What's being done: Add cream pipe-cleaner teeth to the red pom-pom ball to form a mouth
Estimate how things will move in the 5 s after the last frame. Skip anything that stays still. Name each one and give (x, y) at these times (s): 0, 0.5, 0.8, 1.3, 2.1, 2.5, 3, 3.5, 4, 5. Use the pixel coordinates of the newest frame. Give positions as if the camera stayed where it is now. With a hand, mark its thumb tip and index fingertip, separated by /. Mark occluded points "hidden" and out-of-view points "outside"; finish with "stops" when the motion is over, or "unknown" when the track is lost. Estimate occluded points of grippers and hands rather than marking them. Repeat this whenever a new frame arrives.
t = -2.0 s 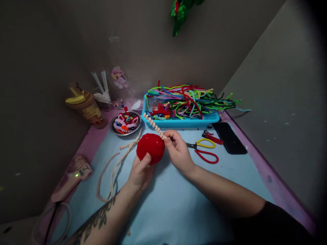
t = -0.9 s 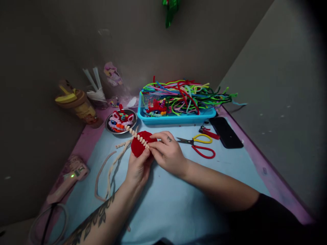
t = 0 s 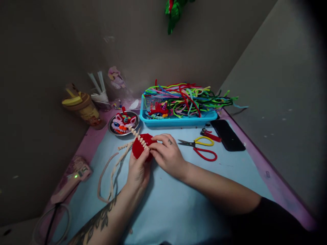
red fuzzy ball: (143, 146) (139, 146) (134, 145) (141, 148) (142, 146) stops
coiled cream pipe cleaner: (141, 140) (138, 140) (130, 142) (139, 139) (140, 140) (135, 141) (134, 144) (135, 144) (135, 143) (136, 141)
left hand: (149, 148)/(144, 139) (144, 146)/(139, 138) (133, 141)/(130, 136) (146, 148)/(141, 140) (147, 149)/(142, 139) (144, 146)/(140, 138) (136, 145)/(135, 138) (134, 144)/(135, 135) (135, 143)/(137, 135) (135, 141)/(137, 135)
right hand: (152, 150)/(147, 148) (151, 150)/(145, 147) (157, 144)/(152, 139) (150, 150)/(147, 150) (150, 151)/(148, 151) (151, 151)/(148, 148) (155, 144)/(153, 143) (156, 146)/(153, 147) (151, 150)/(152, 150) (150, 151)/(151, 149)

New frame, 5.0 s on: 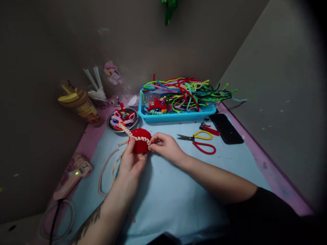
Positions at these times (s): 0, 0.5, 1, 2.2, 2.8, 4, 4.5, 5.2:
right hand: (149, 147)/(151, 144) (150, 146)/(149, 145) (150, 145)/(153, 143) (155, 142)/(158, 139) (153, 139)/(156, 137) (152, 149)/(154, 145) (151, 146)/(153, 145) (153, 143)/(154, 144)

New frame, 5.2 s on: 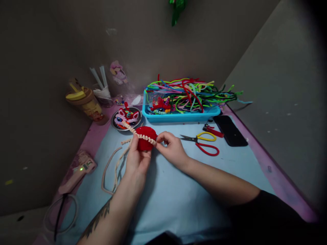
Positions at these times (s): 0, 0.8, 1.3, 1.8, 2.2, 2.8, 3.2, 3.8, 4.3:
left hand: (137, 135)/(139, 129) (135, 134)/(138, 130) (136, 135)/(138, 130) (135, 135)/(138, 129) (136, 135)/(139, 130) (136, 135)/(140, 130) (141, 136)/(141, 131) (145, 137)/(143, 131) (154, 140)/(148, 132)
right hand: (156, 142)/(158, 143) (156, 144)/(157, 145) (153, 147)/(156, 147) (158, 144)/(159, 149) (156, 144)/(152, 145) (157, 145)/(152, 142) (153, 148)/(152, 142) (159, 140)/(157, 140) (157, 142)/(153, 142)

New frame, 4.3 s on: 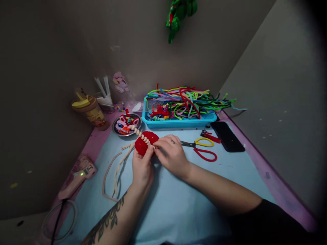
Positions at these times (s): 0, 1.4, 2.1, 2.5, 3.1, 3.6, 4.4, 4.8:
red fuzzy ball: (146, 144) (153, 146) (156, 150) (157, 149) (155, 147) (152, 146) stops
coiled cream pipe cleaner: (144, 138) (163, 146) (165, 159) (166, 160) (164, 157) (161, 143) (163, 153) (164, 153)
left hand: (153, 145)/(148, 137) (161, 156)/(154, 145) (165, 162)/(162, 150) (164, 162)/(164, 152) (163, 160)/(163, 151) (161, 158)/(160, 150) (159, 158)/(159, 145) (157, 158)/(160, 146)
right hand: (156, 148)/(153, 147) (163, 139)/(166, 135) (162, 145)/(154, 142) (163, 143)/(160, 146) (163, 143)/(161, 146) (162, 145)/(158, 147) (162, 141)/(160, 144) (163, 142)/(162, 146)

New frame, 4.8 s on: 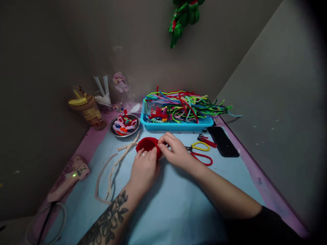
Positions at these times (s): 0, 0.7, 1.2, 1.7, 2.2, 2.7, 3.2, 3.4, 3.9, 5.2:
coiled cream pipe cleaner: (161, 156) (164, 158) (164, 156) (163, 155) (162, 151) (162, 155) (163, 155) (164, 155) (163, 155) (144, 141)
left hand: (154, 161)/(157, 149) (158, 162)/(159, 151) (157, 161)/(159, 150) (155, 161)/(159, 149) (155, 160)/(158, 149) (154, 160)/(156, 146) (155, 160)/(159, 146) (155, 160)/(159, 146) (156, 159)/(158, 146) (149, 147)/(140, 140)
right hand: (161, 144)/(160, 148) (161, 146)/(156, 146) (161, 145)/(157, 148) (161, 144)/(160, 148) (161, 146)/(163, 150) (160, 144)/(158, 145) (161, 144)/(159, 145) (161, 143)/(159, 144) (161, 143)/(158, 145) (155, 151)/(151, 152)

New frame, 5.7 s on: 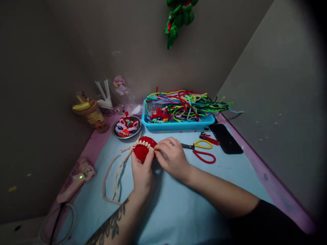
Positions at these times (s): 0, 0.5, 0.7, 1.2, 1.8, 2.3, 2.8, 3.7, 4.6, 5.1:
left hand: (151, 149)/(144, 144) (152, 151)/(150, 145) (150, 150)/(152, 146) (150, 149)/(148, 145) (156, 150)/(144, 145) (161, 155)/(145, 148) (163, 155)/(145, 147) (155, 151)/(141, 145) (150, 147)/(143, 143) (148, 148)/(140, 144)
right hand: (156, 150)/(153, 151) (160, 145)/(157, 145) (160, 146)/(155, 145) (155, 153)/(150, 149) (157, 148)/(155, 148) (159, 150)/(159, 152) (160, 149)/(161, 152) (160, 150)/(149, 146) (153, 155)/(149, 157) (152, 156)/(149, 158)

